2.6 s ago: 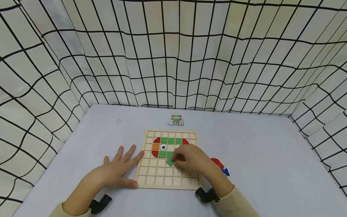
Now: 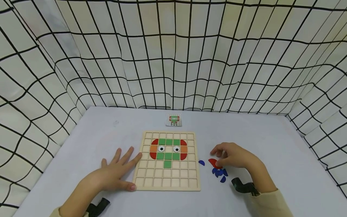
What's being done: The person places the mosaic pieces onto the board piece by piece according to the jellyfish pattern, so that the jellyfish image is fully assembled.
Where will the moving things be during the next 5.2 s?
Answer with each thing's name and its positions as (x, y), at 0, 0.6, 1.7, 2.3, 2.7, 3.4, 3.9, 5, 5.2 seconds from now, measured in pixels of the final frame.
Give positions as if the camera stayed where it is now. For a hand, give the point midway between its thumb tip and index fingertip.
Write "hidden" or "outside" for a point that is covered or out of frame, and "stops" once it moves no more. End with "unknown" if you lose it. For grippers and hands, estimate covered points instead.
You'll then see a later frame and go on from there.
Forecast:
red quarter-circle tile: (212, 162) (209, 161) (206, 159) (202, 157) (202, 157) (204, 157) (206, 158) (192, 143) (184, 146)
red quarter-circle tile: (217, 166) hidden (211, 166) (206, 162) (206, 163) stops
blue semicircle tile: (223, 180) (223, 180) (221, 180) (209, 177) stops
right hand: (207, 160) (202, 162) (212, 171) (198, 156) (193, 157) (195, 159) (196, 158) (183, 143) (176, 145)

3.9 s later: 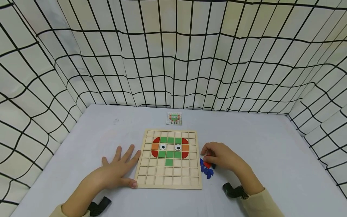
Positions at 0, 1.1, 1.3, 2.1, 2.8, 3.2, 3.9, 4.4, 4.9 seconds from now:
wooden grid board: (169, 159) (169, 159) (169, 159) (169, 159) (169, 159) (171, 154) (173, 149) stops
red quarter-circle tile: (206, 157) (192, 141) (184, 144) (178, 161) (176, 163) (178, 159) (180, 152) stops
right hand: (196, 157) (183, 142) (177, 144) (170, 160) (169, 163) (170, 179) (186, 152) (202, 155) (203, 160)

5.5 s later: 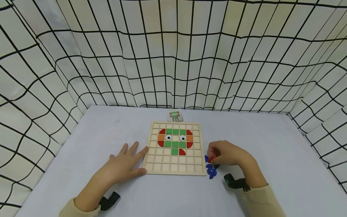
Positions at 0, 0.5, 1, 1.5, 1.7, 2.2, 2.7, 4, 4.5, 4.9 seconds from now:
red quarter-circle tile: (211, 159) (203, 146) (199, 145) (194, 147) (192, 144) (175, 137) (167, 148) (167, 152) stops
right hand: (204, 160) (196, 145) (192, 144) (187, 146) (184, 143) (170, 136) (161, 148) (159, 153) (163, 151) (190, 142)

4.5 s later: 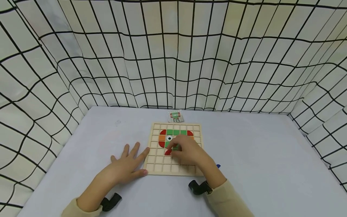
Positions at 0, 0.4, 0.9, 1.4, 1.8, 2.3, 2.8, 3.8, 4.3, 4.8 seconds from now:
blue semicircle tile: (207, 159) (207, 159) (207, 159) (207, 159) (207, 157) (206, 155) (201, 152) (185, 156) (183, 159) (182, 161)
right hand: (164, 151) (191, 143) (203, 157) (202, 158) (201, 158) (199, 156) (195, 153) (179, 157) (176, 161) (177, 160)

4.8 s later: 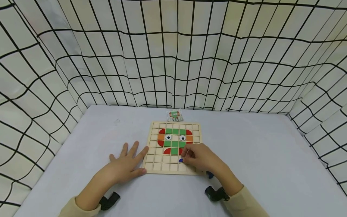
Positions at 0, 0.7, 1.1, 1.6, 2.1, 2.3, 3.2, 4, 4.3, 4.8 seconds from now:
blue semicircle tile: (216, 166) (216, 166) (216, 166) (216, 166) (216, 166) (216, 166) (216, 166) (216, 165) (215, 162) (213, 157)
right hand: (176, 159) (178, 160) (177, 162) (183, 154) (187, 154) (180, 162) (195, 151) (204, 169) (199, 163) (204, 158)

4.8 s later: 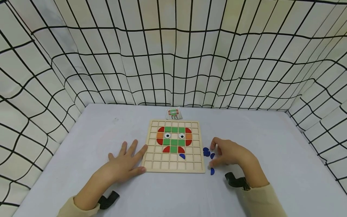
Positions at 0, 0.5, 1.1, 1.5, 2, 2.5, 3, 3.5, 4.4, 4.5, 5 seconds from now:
blue semicircle tile: (212, 171) (212, 171) (208, 161) (208, 159) (208, 156) (203, 152) (193, 154) (185, 161) (181, 166) (181, 166) hidden
right hand: (203, 157) (201, 155) (201, 162) (202, 159) (202, 158) (196, 153) (187, 154) (180, 160) (175, 165) stops

